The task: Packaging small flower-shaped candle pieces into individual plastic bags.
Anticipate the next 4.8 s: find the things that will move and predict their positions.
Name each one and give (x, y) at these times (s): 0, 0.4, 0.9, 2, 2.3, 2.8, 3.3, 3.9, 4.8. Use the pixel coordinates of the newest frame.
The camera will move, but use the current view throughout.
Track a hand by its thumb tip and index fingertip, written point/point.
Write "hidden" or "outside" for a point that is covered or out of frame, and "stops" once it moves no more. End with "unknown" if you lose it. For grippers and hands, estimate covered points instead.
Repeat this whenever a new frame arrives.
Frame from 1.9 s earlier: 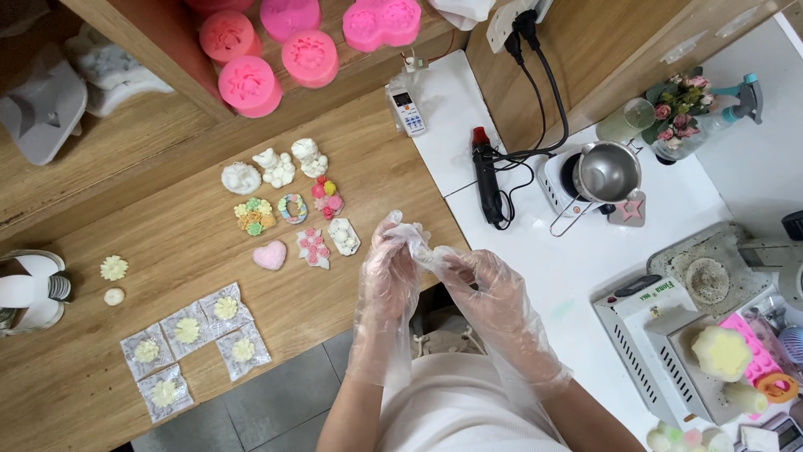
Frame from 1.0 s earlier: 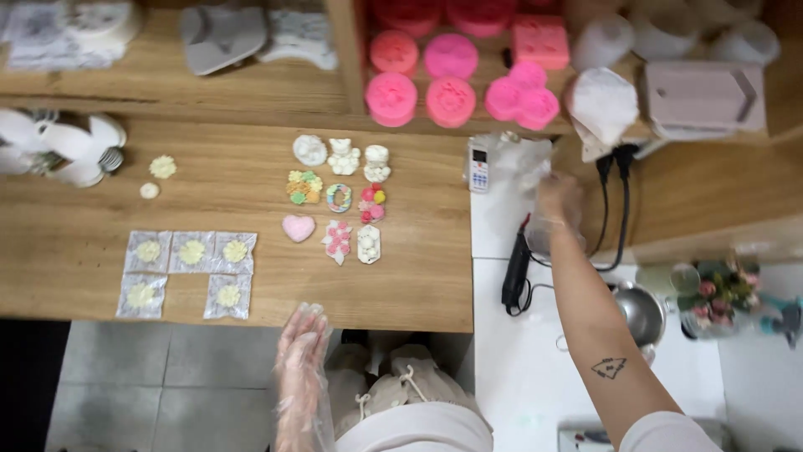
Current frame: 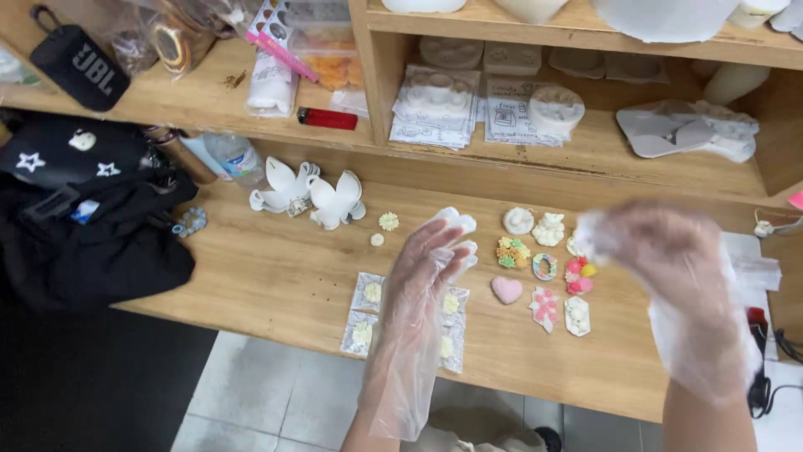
printed white packaging bag: hidden hidden hidden (486, 118) (487, 111) (487, 107) (477, 242) (525, 332) (476, 437)
round white silicone mold: (556, 109) (539, 99) hidden (535, 109) (538, 107) hidden hidden (556, 115) hidden
left hand: (447, 252)/(447, 223) (438, 207)/(450, 166) (468, 166)/(460, 133) (505, 106)/(456, 96) (510, 86)/(459, 98) (476, 118)/(445, 103) (447, 293)/(446, 275) (489, 384)/(489, 362) (478, 448)/(478, 426)
right hand: (606, 251)/(599, 235) (534, 148)/(518, 106) (537, 134)/(521, 105) (524, 135)/(516, 95) (524, 139)/(530, 69) (530, 110)/(543, 80) (528, 131)/(535, 92) (567, 328)/(567, 295) outside/(519, 443)

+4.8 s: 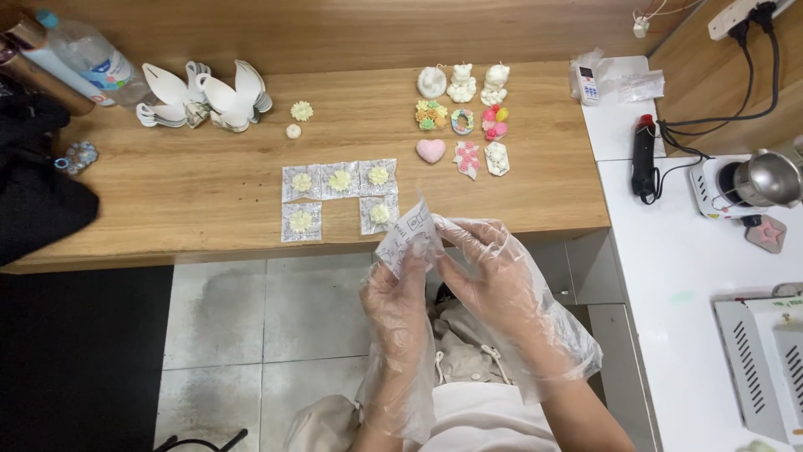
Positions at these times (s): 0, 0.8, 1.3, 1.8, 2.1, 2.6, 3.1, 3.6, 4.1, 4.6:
printed white packaging bag: (409, 239) (424, 247) (423, 251) (426, 251) (436, 255) (436, 236) (435, 226) (438, 229) (436, 227) (444, 229)
left hand: (415, 252)/(413, 237) (429, 260)/(429, 246) (419, 256)/(421, 248) (421, 256)/(423, 250) (432, 257)/(430, 249) (467, 263)/(416, 227) (452, 253)/(411, 215) (428, 241)/(399, 196) (439, 234)/(416, 197) (436, 240)/(418, 197)
right hand: (443, 259)/(442, 223) (453, 252)/(454, 229) (480, 240)/(479, 240) (476, 257)/(469, 235) (469, 266)/(467, 243) (466, 266)/(466, 244) (465, 254)/(466, 238) (469, 247)/(471, 229) (465, 250)/(467, 238) (476, 243)/(480, 232)

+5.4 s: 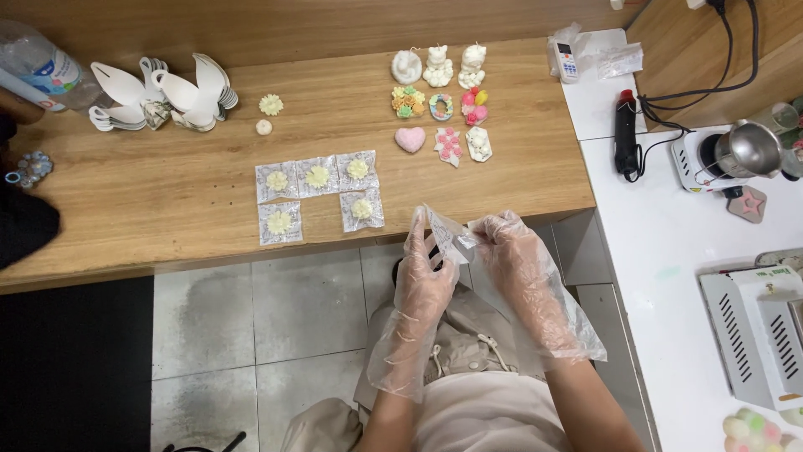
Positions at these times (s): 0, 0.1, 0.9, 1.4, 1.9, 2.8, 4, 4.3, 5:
printed white packaging bag: (448, 235) (446, 234) (428, 250) (426, 258) (412, 261) (273, 314) (268, 317) (269, 301) (327, 238)
cream flower-shaped candle: (270, 104) (270, 104) (270, 104) (270, 104) (270, 104) (270, 104) (319, 121) (324, 113) (350, 286)
left hand: (448, 256)/(416, 211) (451, 258)/(413, 211) (397, 229)/(416, 224) (403, 231)/(422, 230) (381, 241)/(409, 240) (240, 312)/(282, 294) (241, 316)/(284, 295) (238, 300)/(278, 277) (269, 235)/(308, 204)
right hand: (478, 241)/(477, 231) (478, 241)/(476, 230) (448, 250)/(445, 243) (444, 254)/(443, 247) (435, 253)/(434, 228) (311, 154)/(309, 135) (332, 113)/(312, 101) (328, 118)/(334, 107) (362, 301)/(357, 262)

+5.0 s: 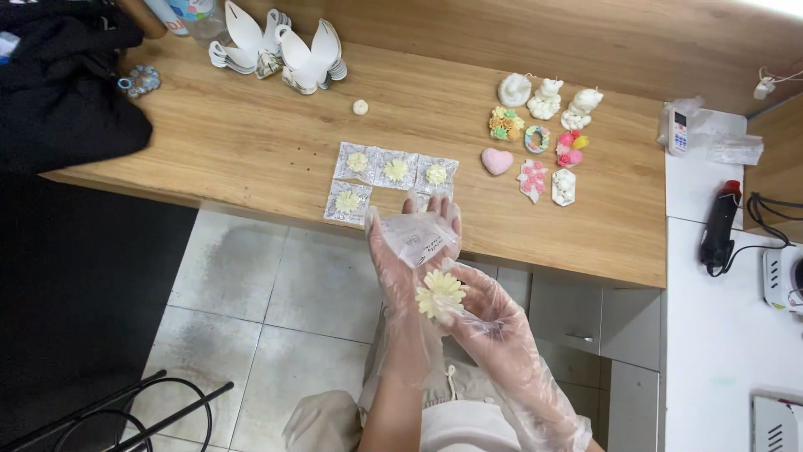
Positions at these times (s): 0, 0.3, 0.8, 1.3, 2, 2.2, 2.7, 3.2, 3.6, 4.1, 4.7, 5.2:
printed white packaging bag: (418, 237) (429, 243) (442, 254) (459, 262) (484, 253) (489, 263) (518, 292) (525, 290) (524, 301) (534, 317) (533, 330) (531, 334)
cream flower-shaped candle: (440, 296) (446, 283) (460, 283) (468, 284) (485, 263) (491, 273) (522, 294) hidden hidden hidden hidden hidden
left hand: (366, 216)/(408, 197) (382, 218)/(428, 201) (389, 236)/(428, 212) (412, 241)/(444, 217) (457, 251)/(485, 202) (459, 248)/(491, 218) (478, 317)/(450, 237) (524, 322)/(530, 299) (524, 312)/(531, 301) (517, 304)/(522, 292) (500, 306)/(504, 252) (504, 306)/(513, 278)
right hand: (445, 315)/(447, 272) (453, 328)/(465, 261) (466, 322)/(485, 271) (485, 321)/(491, 295) (510, 287)/(538, 270) (530, 291)/(553, 275) (558, 298)/(568, 302) (571, 300)/(582, 273) (562, 301)/(568, 274) (565, 305)/(569, 279) (581, 303)/(578, 283) (577, 314)/(573, 300)

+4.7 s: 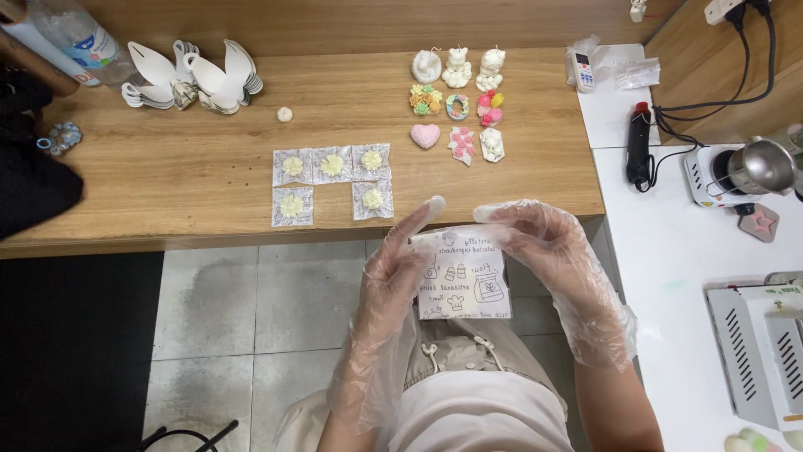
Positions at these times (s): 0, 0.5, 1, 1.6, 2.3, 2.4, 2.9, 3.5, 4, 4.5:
printed white packaging bag: (463, 272) (461, 276) (464, 280) (457, 280) (452, 285) (456, 290) (425, 246) (425, 275) (401, 264) (444, 252)
cream flower-shaped candle: hidden hidden hidden hidden hidden hidden (437, 242) (432, 265) (412, 255) hidden
left hand: (429, 258)/(422, 210) (432, 257)/(435, 230) (443, 272)/(445, 241) (445, 260)/(443, 256) (435, 265)/(442, 257) (435, 266)/(442, 257) (392, 247)/(404, 229) (366, 251)/(408, 239) (371, 252)/(400, 225) (430, 267)/(428, 243)
right hand: (497, 237)/(492, 221) (495, 246)/(488, 235) (493, 254)/(490, 250) (497, 260)/(492, 257) (470, 272)/(473, 261) (474, 269)/(473, 260) (451, 268)/(452, 257) (446, 245)/(446, 249) (434, 301)/(413, 272) (475, 248)/(470, 240)

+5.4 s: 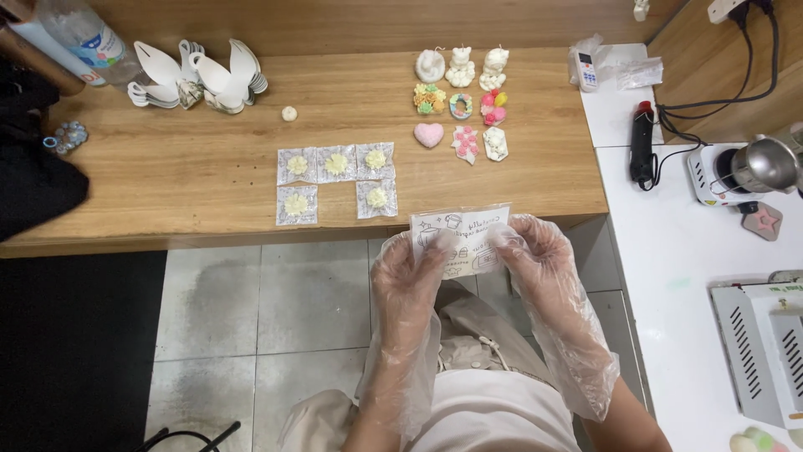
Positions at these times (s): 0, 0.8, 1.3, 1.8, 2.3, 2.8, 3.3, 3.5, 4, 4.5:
printed white packaging bag: (460, 241) (468, 252) (452, 229) (451, 274) (449, 273) (445, 275) (448, 262) (459, 256) stops
left hand: (446, 247)/(443, 237) (426, 237)/(450, 230) (385, 248)/(395, 223) (409, 251)/(436, 233) (426, 267)/(444, 257) (427, 271)/(442, 262) (387, 246)/(403, 245) (371, 233)/(378, 237) (375, 230)/(384, 237) (363, 226)/(373, 229)
right hand: (496, 240)/(496, 234) (489, 221)/(489, 225) (480, 227)/(485, 224) (477, 239)/(479, 230) (472, 245)/(473, 239) (464, 249)/(466, 251) (457, 259)/(455, 251) (468, 251)/(468, 246) stops

